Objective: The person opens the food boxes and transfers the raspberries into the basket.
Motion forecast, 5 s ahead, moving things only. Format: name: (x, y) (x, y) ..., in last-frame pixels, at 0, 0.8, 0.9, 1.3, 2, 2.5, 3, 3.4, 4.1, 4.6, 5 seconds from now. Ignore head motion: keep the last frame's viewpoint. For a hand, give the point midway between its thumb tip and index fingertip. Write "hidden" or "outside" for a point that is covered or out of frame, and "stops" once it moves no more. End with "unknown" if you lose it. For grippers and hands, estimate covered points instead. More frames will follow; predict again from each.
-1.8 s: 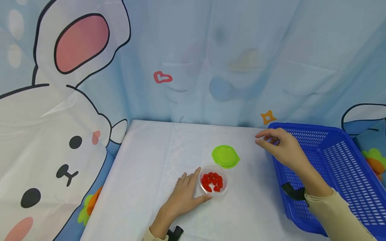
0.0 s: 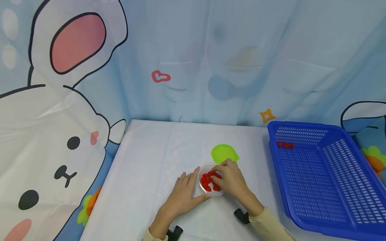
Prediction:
red raspberry: hidden hidden hidden (210, 176) (212, 173) (215, 169) (223, 164) (250, 151) (297, 137) (299, 145) (299, 147)
right hand: (222, 174) (222, 175) (222, 175) (222, 175) (225, 171) (228, 168) (238, 161) (264, 149) (309, 135) (313, 145) (313, 141)

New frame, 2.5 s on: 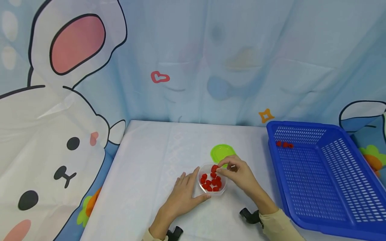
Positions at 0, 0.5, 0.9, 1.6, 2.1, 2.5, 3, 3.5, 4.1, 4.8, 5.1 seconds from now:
red raspberry: (215, 168) (223, 163) (249, 150) (296, 136) (298, 144) stops
right hand: (228, 167) (238, 161) (264, 148) (308, 134) (311, 144) (312, 141) (299, 126) (272, 136) (236, 158) (223, 175) (219, 177)

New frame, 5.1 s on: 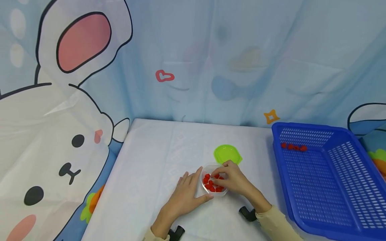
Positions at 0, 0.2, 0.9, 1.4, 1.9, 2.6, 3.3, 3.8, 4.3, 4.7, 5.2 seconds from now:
red raspberry: (211, 183) (211, 183) (211, 182) (211, 181) (215, 172) (239, 155) (296, 132) (308, 145) (312, 150) stops
right hand: (222, 178) (222, 179) (222, 181) (222, 179) (226, 172) (250, 156) (305, 133) (321, 143) (328, 147) (317, 133) (278, 145)

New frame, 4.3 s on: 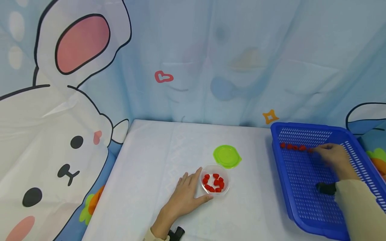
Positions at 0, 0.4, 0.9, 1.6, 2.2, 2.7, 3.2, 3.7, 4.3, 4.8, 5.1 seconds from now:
red raspberry: (217, 182) (217, 182) (217, 182) (217, 182) (217, 182) (216, 183) (216, 183) (215, 183) (215, 176) (223, 163) (235, 158)
right hand: (327, 146) (316, 132) (276, 145) (237, 168) (227, 178) (225, 180) (226, 182) (226, 182) (227, 175) (234, 163) (245, 157)

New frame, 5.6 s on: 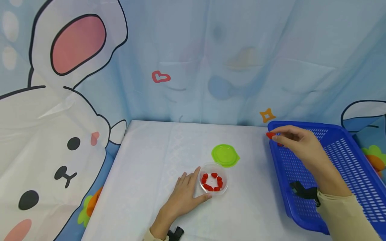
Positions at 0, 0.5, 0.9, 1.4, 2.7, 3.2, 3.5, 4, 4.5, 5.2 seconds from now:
red raspberry: (270, 135) (286, 132) (280, 143) (281, 144) hidden hidden hidden hidden hidden hidden
right hand: (280, 135) (294, 132) (290, 141) (289, 138) (245, 157) (229, 169) (225, 176) (222, 183) (222, 185) (222, 186)

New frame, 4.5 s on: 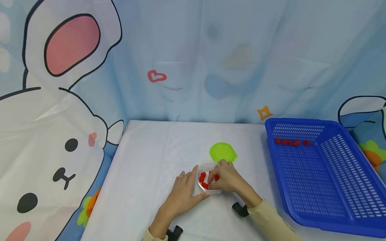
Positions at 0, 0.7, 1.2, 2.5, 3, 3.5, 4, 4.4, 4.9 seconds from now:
red raspberry: (204, 185) (204, 185) (206, 186) (213, 172) (223, 162) (262, 145) (288, 139) (285, 143) (279, 147)
right hand: (220, 183) (220, 184) (221, 183) (226, 170) (237, 161) (274, 144) (297, 137) (296, 142) (295, 139)

